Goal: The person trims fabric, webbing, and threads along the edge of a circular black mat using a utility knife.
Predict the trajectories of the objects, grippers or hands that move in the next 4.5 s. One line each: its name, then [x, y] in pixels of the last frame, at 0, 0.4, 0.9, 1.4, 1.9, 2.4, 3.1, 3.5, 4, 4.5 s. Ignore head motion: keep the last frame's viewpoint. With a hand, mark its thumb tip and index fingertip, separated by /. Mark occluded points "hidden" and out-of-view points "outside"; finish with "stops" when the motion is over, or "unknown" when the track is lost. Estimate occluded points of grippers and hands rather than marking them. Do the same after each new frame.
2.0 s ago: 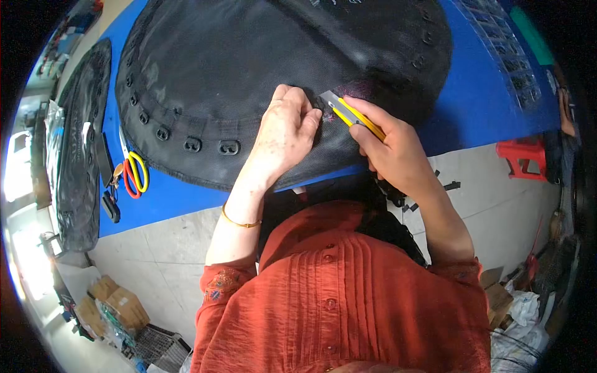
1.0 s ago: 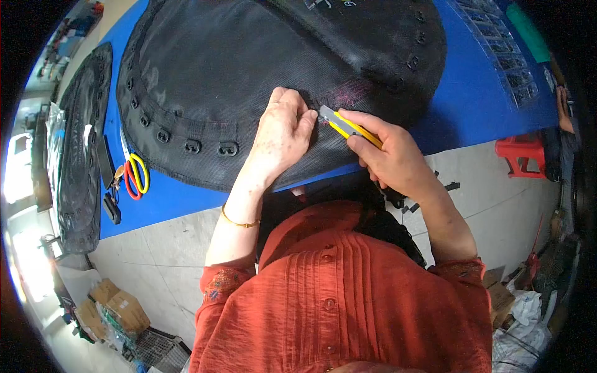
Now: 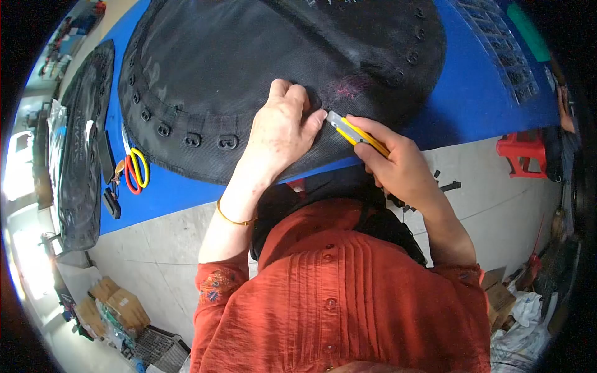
yellow utility knife: [358, 135] [359, 130] [361, 126] [353, 124] [350, 128] [347, 135] [354, 121] [354, 121] [353, 130] [384, 112]
round black mesh mat with clips: [278, 62] [277, 63] [270, 60] [266, 60] [265, 60] [266, 59] [271, 58] [275, 58] [276, 57] [267, 63]
left hand: [314, 112]/[303, 107] [313, 104]/[305, 101] [316, 98]/[308, 96] [316, 98]/[309, 97] [318, 98]/[309, 97] [316, 98]/[307, 97] [312, 99]/[303, 98] [314, 100]/[304, 99] [313, 99]/[305, 99] [329, 139]/[328, 121]
right hand: [357, 146]/[346, 119] [360, 142]/[352, 118] [360, 138]/[355, 112] [349, 134]/[347, 108] [342, 138]/[341, 110] [342, 148]/[342, 122] [351, 133]/[348, 105] [351, 131]/[345, 105] [351, 143]/[343, 115] [382, 129]/[377, 99]

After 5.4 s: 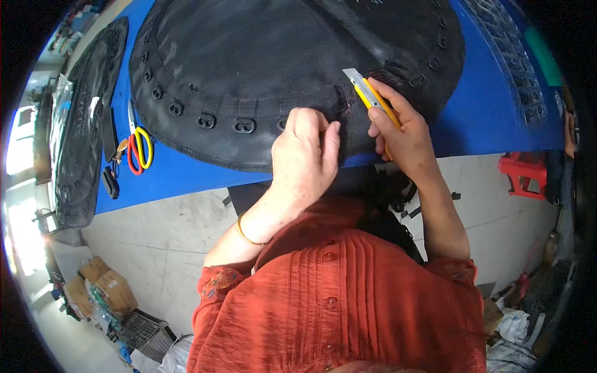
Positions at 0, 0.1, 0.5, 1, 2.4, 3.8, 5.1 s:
yellow utility knife: [373, 102] [374, 101] [383, 93] [311, 119] [334, 93] [317, 115] [305, 115]
round black mesh mat with clips: [297, 54] [298, 53] [297, 54] [290, 56] [274, 61] [270, 70] [270, 72]
left hand: [337, 130]/[324, 129] [344, 134]/[333, 131] [360, 166]/[376, 144] [302, 150]/[298, 133] [296, 138]/[293, 115] stops
right hand: [371, 110]/[369, 84] [372, 109]/[369, 85] [382, 103]/[380, 81] [317, 132]/[303, 99] [342, 101]/[324, 78] [340, 122]/[313, 103] [329, 122]/[301, 103]

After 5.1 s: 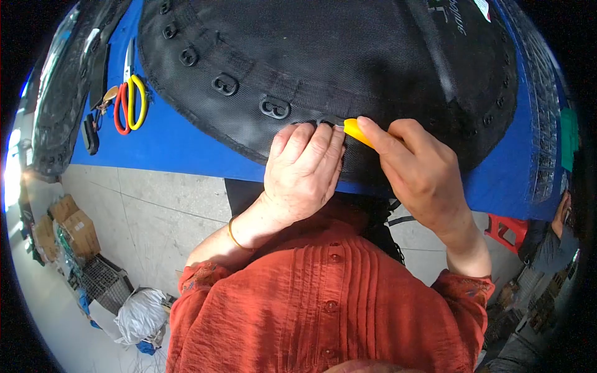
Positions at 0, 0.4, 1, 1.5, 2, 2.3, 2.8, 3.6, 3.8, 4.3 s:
yellow utility knife: [361, 134] [367, 136] [379, 143] [390, 149] [366, 135] [367, 133] [361, 131] [371, 139] [372, 142] [394, 148]
right hand: [383, 150]/[365, 121] [388, 153]/[374, 124] [399, 158]/[386, 130] [398, 157]/[387, 128] [389, 147]/[368, 123] [390, 146]/[368, 120] [386, 145]/[364, 119] [393, 157]/[376, 127] [391, 158]/[378, 129] [397, 154]/[391, 127]

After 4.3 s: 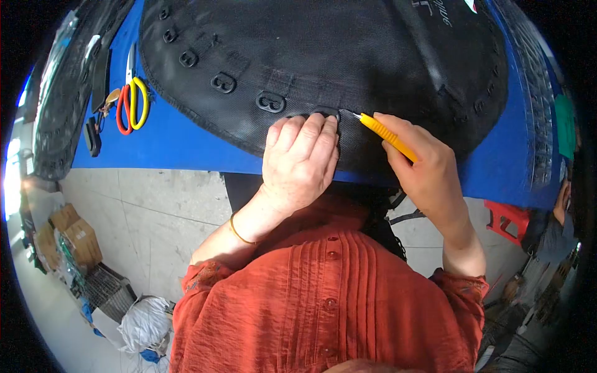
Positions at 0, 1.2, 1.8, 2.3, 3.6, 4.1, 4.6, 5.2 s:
yellow utility knife: [386, 135] [388, 134] [388, 132] [391, 131] [389, 132] [390, 133] [384, 138] [366, 130]
round black mesh mat with clips: [326, 52] [304, 12] [291, 7] [287, 9] [283, 9] [284, 6] [323, 27] [326, 45]
left hand: [331, 141]/[337, 118] [333, 143]/[333, 122] [332, 144]/[334, 121] [334, 149]/[333, 131] [335, 150]/[335, 123] stops
right hand: [390, 141]/[381, 114] [385, 141]/[384, 116] [384, 140]/[384, 114] [387, 137]/[384, 114] [385, 141]/[381, 118] [386, 138]/[383, 112] [382, 145]/[384, 117] [378, 139]/[361, 113]

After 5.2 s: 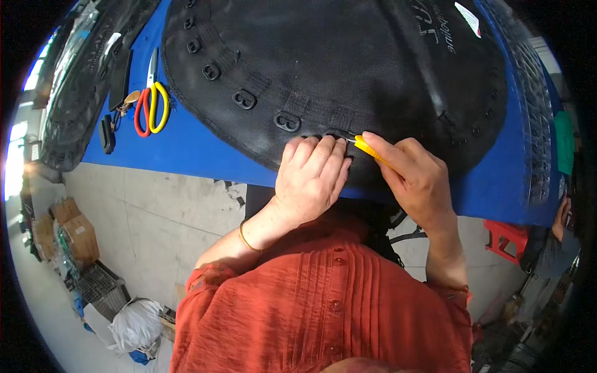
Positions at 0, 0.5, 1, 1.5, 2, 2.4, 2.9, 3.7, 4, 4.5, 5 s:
yellow utility knife: [371, 150] [358, 142] [357, 142] [369, 147] [376, 152] [379, 154] [359, 143] [361, 147] [366, 149] [375, 152] [366, 148]
right hand: [382, 159]/[368, 135] [375, 151]/[355, 129] [376, 154]/[356, 129] [384, 160]/[369, 134] [390, 163]/[376, 138] [392, 165]/[378, 138] [381, 154]/[358, 131] [385, 160]/[361, 133] unknown

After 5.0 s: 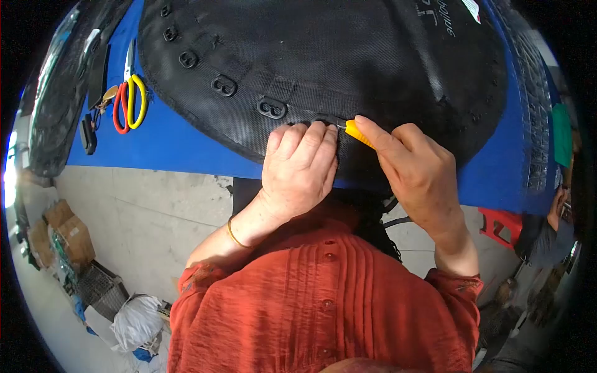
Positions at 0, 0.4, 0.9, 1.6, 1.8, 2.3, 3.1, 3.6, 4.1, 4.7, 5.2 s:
yellow utility knife: [361, 134] [351, 129] [350, 132] [362, 138] [366, 140] [366, 139] [347, 131] [354, 137] [361, 139] [383, 149] [386, 108]
round black mesh mat with clips: [326, 60] [322, 61] [321, 62] [324, 61] [324, 61] [325, 61] [322, 63] [323, 62] [326, 61] [332, 59] [341, 54]
left hand: [328, 154]/[337, 127] [330, 154]/[333, 128] [329, 155]/[334, 129] [328, 152]/[335, 126] [329, 153]/[335, 126] [329, 153]/[336, 127] [330, 155]/[333, 130] [329, 156]/[334, 128] [328, 152]/[336, 127] [327, 154]/[330, 142] [326, 158]/[329, 146]
right hand: [382, 149]/[362, 121] [378, 138]/[351, 116] [378, 147]/[350, 117] [384, 158]/[364, 125] [386, 157]/[368, 127] [391, 155]/[369, 125] [374, 147]/[347, 117] [378, 153]/[355, 123] [386, 158]/[365, 126] [386, 156]/[379, 127] [389, 119]/[389, 91]

